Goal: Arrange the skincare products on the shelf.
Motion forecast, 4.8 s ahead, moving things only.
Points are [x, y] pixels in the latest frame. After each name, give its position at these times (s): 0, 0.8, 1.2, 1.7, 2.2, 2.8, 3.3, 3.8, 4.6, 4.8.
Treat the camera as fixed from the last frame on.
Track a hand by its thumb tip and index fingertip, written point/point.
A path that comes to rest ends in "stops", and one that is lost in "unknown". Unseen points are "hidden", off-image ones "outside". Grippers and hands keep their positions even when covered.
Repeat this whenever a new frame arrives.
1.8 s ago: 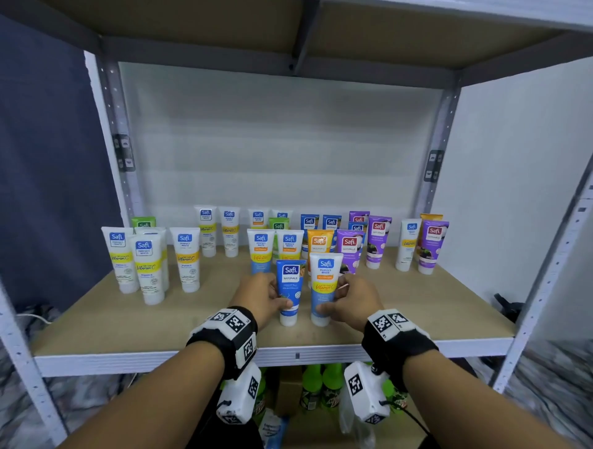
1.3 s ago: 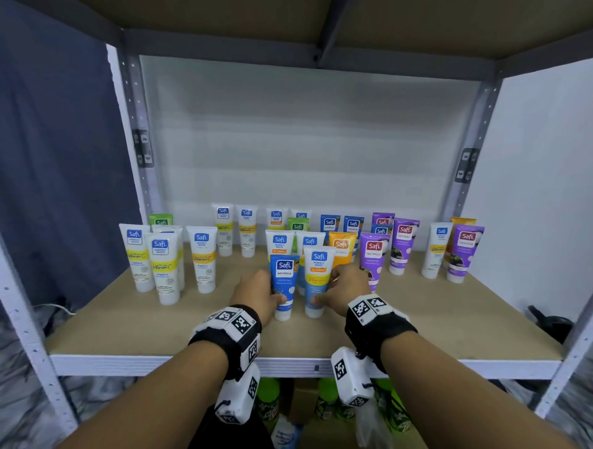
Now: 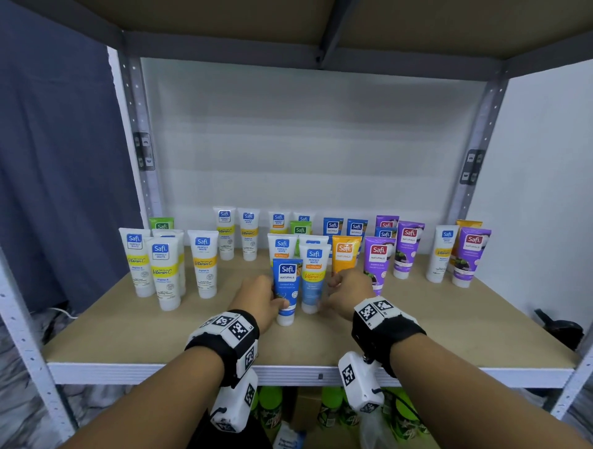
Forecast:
dark blue Safi tube: [287, 291] hidden hidden hidden hidden hidden hidden [444, 270] stops

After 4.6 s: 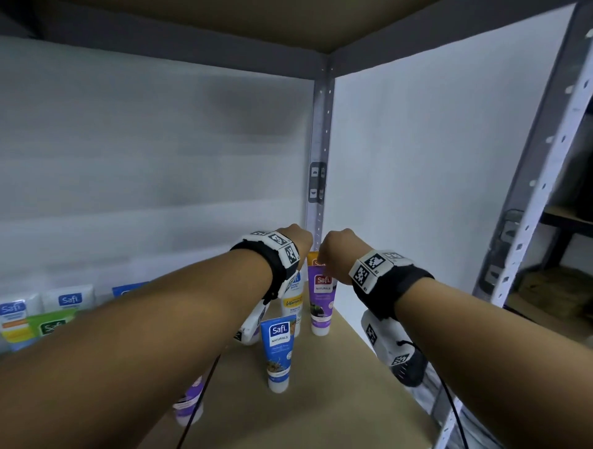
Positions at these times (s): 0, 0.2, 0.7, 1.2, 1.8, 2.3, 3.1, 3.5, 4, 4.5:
white and yellow Safi tube: [293, 301] [292, 302] [278, 255] [205, 287] [165, 428] [169, 431] [182, 404] [188, 388] [192, 383] [193, 382]
purple Safi tube: [322, 299] [321, 301] [318, 258] [254, 295] outside outside [226, 405] [235, 369] [235, 359] [234, 358]
left hand: [295, 265]/[294, 255] [293, 263]/[294, 256] [270, 211]/[273, 201] [172, 235]/[187, 226] [112, 414]/[132, 398] [137, 443]/[133, 405] outside/[158, 412] [178, 434]/[170, 391] [178, 429]/[169, 392] [179, 423]/[170, 389]
right hand: [323, 265]/[328, 261] [321, 259]/[324, 261] [330, 209]/[322, 210] [265, 223]/[251, 228] [204, 386]/[191, 392] [196, 424]/[182, 403] [206, 448]/[241, 395] [220, 396]/[252, 358] [221, 384]/[252, 347] [218, 384]/[251, 346]

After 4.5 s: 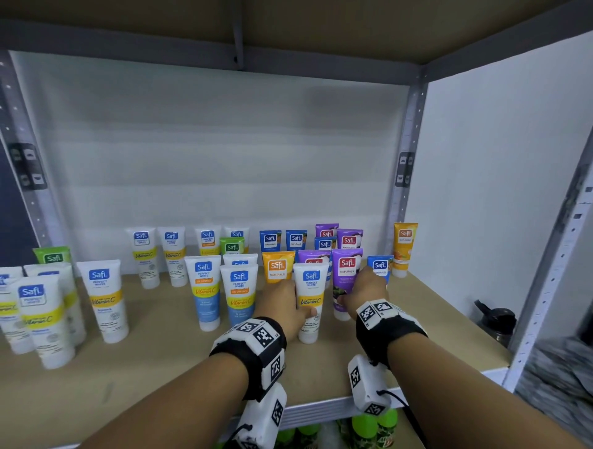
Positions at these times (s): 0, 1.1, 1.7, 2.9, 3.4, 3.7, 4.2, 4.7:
white and yellow Safi tube: [310, 302] hidden hidden hidden hidden [133, 283] stops

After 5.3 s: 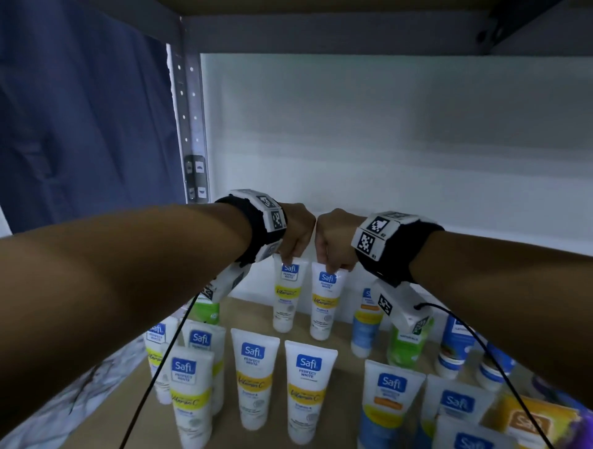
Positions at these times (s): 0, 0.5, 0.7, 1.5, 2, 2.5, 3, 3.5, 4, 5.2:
white and yellow Safi tube: [287, 294] [290, 263] [275, 293] outside outside outside outside [124, 423] [136, 391] [141, 388]
white and yellow Safi tube: [325, 301] [343, 271] [346, 298] outside outside outside outside [221, 440] [223, 431] [233, 427]
left hand: [289, 259]/[294, 253] [292, 199]/[294, 199] [274, 206]/[284, 204] [222, 437]/[239, 423] outside/[243, 428] outside outside [135, 435]/[121, 421] [144, 405]/[131, 394] [143, 407]/[125, 401]
right hand: [328, 270]/[324, 261] [347, 212]/[335, 206] [356, 213]/[340, 211] outside outside outside outside outside/[215, 441] outside/[215, 432] outside/[217, 443]

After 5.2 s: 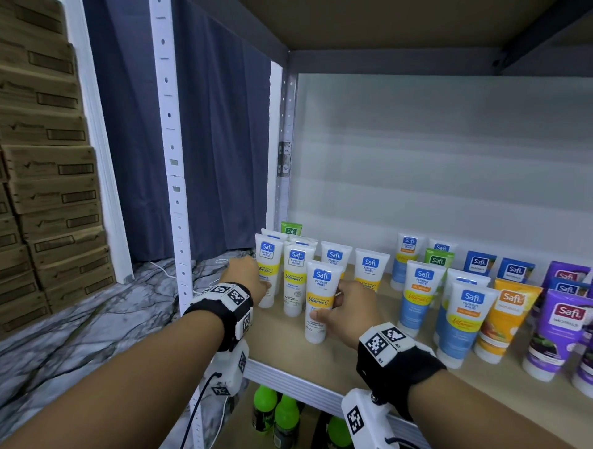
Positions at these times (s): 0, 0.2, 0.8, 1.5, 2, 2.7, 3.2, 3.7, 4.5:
white and yellow Safi tube: [320, 301] [328, 299] hidden hidden hidden [335, 277] stops
green Safi tube: [291, 229] [291, 229] [291, 229] [291, 229] [291, 229] [291, 229] [291, 229] [294, 233] [348, 174]
white and light blue Safi tube: [406, 260] [406, 260] [406, 260] [406, 260] [406, 260] [406, 260] [406, 260] [406, 249] [441, 177]
left hand: [269, 281]/[258, 277] [281, 289]/[272, 297] unknown

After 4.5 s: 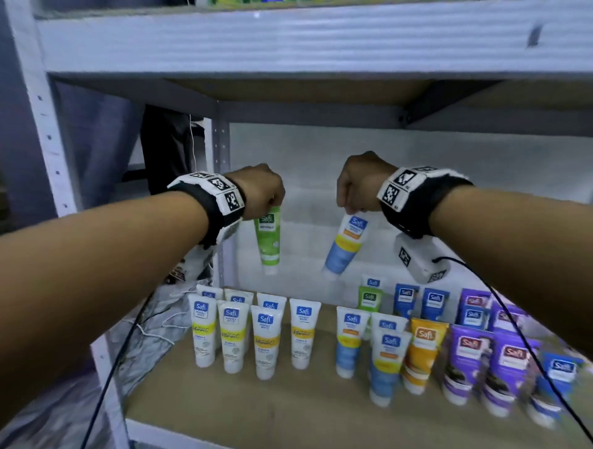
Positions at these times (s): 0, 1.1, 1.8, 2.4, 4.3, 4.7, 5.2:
green Safi tube: [269, 239] [325, 415] [324, 411] [309, 389] hidden hidden hidden
white and light blue Safi tube: [347, 244] [385, 428] [378, 413] [351, 372] [346, 358] stops
left hand: [266, 205]/[274, 209] [323, 358]/[334, 360] [333, 428]/[324, 401] [317, 411]/[311, 386] unknown
right hand: [352, 210]/[342, 206] [382, 372]/[365, 374] [361, 435]/[386, 396] [343, 385]/[356, 375] unknown

